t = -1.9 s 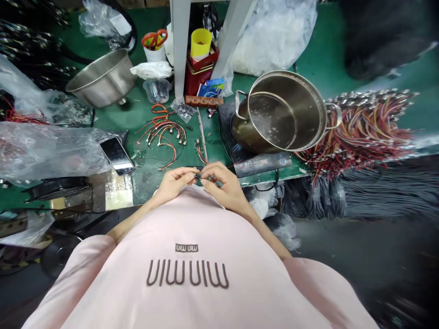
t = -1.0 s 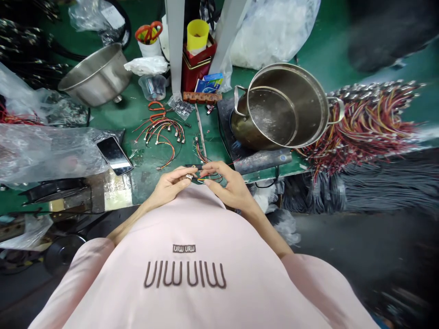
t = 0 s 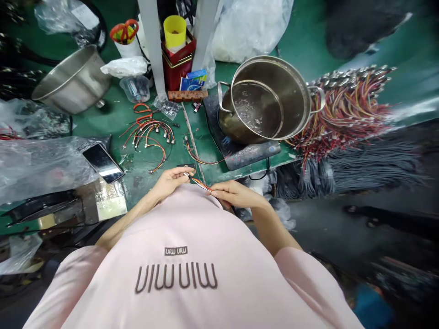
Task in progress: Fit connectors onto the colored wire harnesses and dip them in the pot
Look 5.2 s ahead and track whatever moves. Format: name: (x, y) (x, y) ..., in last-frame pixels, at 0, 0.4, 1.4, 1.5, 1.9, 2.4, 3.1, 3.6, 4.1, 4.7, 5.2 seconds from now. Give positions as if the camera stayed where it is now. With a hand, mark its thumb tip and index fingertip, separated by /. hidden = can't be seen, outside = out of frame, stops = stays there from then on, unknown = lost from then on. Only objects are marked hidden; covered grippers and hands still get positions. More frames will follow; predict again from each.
colored wire harness with metal plug: (200, 184) (195, 156) hidden hidden hidden hidden hidden hidden hidden hidden hidden
colored wire harness with metal plug: (163, 155) (161, 160) (154, 174) (153, 172) (162, 169) (177, 175) (189, 178) (190, 181) (197, 190) (195, 192) (197, 189)
left hand: (190, 177)/(192, 169) (177, 143)/(171, 127) (148, 180)/(148, 179) (142, 176)/(142, 173) (168, 175)/(176, 170) (173, 166)/(177, 168) (189, 174)/(193, 174) (186, 176)/(190, 166) (189, 183)/(192, 173) (186, 182)/(191, 174) (185, 182)/(189, 173)
right hand: (211, 191)/(210, 199) (200, 154)/(200, 152) (163, 174)/(164, 177) (161, 173)/(166, 178) (170, 177)/(168, 178) (186, 187)/(184, 189) (188, 184)/(190, 192) (193, 187)/(192, 187) (193, 184)/(194, 188) (202, 187)/(196, 191) (196, 190)/(194, 191)

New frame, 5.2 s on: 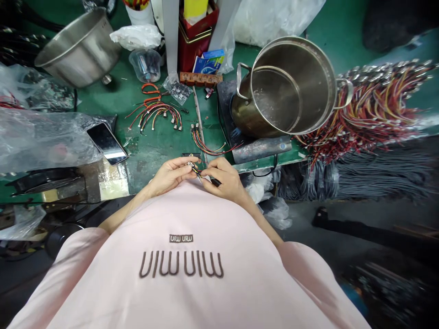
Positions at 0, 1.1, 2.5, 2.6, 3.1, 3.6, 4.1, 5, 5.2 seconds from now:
left hand: (193, 168)/(197, 159) (194, 172)/(196, 162) (191, 171)/(194, 166) (192, 174)/(194, 168) (190, 170)/(191, 167) (189, 167)/(192, 162) (190, 169)/(191, 169) stops

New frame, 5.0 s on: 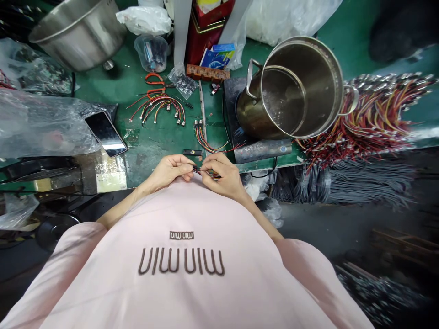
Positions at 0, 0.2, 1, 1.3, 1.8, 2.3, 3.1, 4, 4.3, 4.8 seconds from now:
colored wire harness with metal plug: (204, 172) (204, 172) (204, 172) (203, 169) (203, 169) (201, 168) (205, 172) (203, 141) hidden hidden
left hand: (194, 168)/(193, 166) (193, 165)/(192, 166) (193, 166)/(192, 168) (192, 163)/(193, 165) (190, 168)/(195, 155) (193, 171)/(198, 159) (197, 169)/(202, 159) (179, 166)/(178, 160) (176, 164)/(174, 161) (174, 144)/(174, 142)
right hand: (204, 170)/(201, 174) (203, 169)/(199, 173) (202, 169)/(200, 173) (200, 168)/(197, 168) (200, 171)/(194, 171) (201, 169)/(196, 173) (212, 177)/(209, 185) (199, 115)/(199, 114) (192, 104)/(189, 102) (197, 163)/(193, 162)

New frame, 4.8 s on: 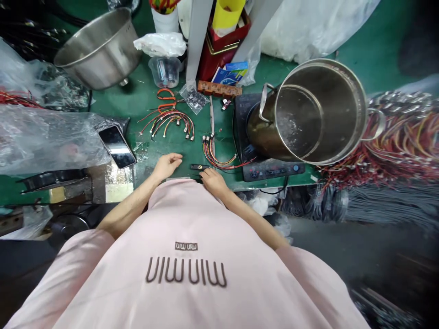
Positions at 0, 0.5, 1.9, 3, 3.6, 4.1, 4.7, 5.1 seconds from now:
colored wire harness with metal plug: (177, 119) (178, 122) (161, 177) (188, 193) (189, 193) (202, 192) (200, 191) (203, 194)
left hand: (181, 161)/(182, 157) (185, 134)/(183, 134) (157, 166)/(165, 168) (183, 191)/(188, 183) (181, 189)/(187, 182) (191, 186)/(190, 181) (190, 185)/(193, 182) (193, 191)/(193, 189)
right hand: (203, 179)/(199, 177) (205, 171)/(202, 169) (171, 185)/(181, 188) (190, 198)/(194, 191) (192, 194)/(192, 194) (201, 191)/(199, 197) (202, 191)/(201, 195) (202, 195)/(200, 199)

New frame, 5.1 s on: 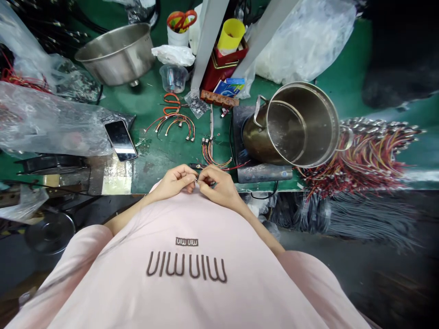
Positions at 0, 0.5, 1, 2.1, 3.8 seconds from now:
colored wire harness with metal plug: (204, 182) (203, 182) (200, 183) (202, 164) hidden
thin white cable: hidden hidden hidden (127, 207) (104, 257)
left hand: (196, 176)/(194, 177) (195, 174)/(194, 175) (196, 177)/(195, 177) (163, 184)/(167, 182) (75, 249)/(81, 248)
right hand: (203, 183)/(201, 186) (204, 182)/(203, 185) (200, 182)/(202, 184) (176, 134)/(175, 134) unknown

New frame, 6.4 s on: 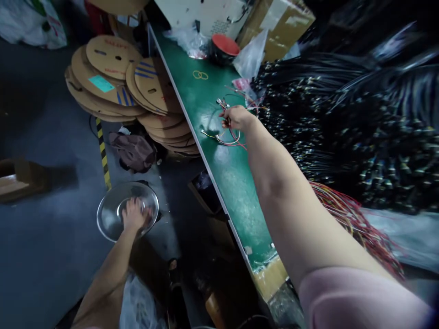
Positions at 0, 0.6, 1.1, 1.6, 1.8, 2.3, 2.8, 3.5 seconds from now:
loose multicolored wire harness: (227, 113) (256, 99) (251, 108) (244, 81) (235, 104) (234, 106) (226, 124) (229, 138)
right hand: (219, 114)/(219, 116) (267, 71)/(264, 70) (248, 112)/(249, 111) (253, 83)/(248, 85) (245, 108)/(240, 101) (238, 112)/(238, 110) (233, 127)/(232, 128) (230, 146)/(227, 147)

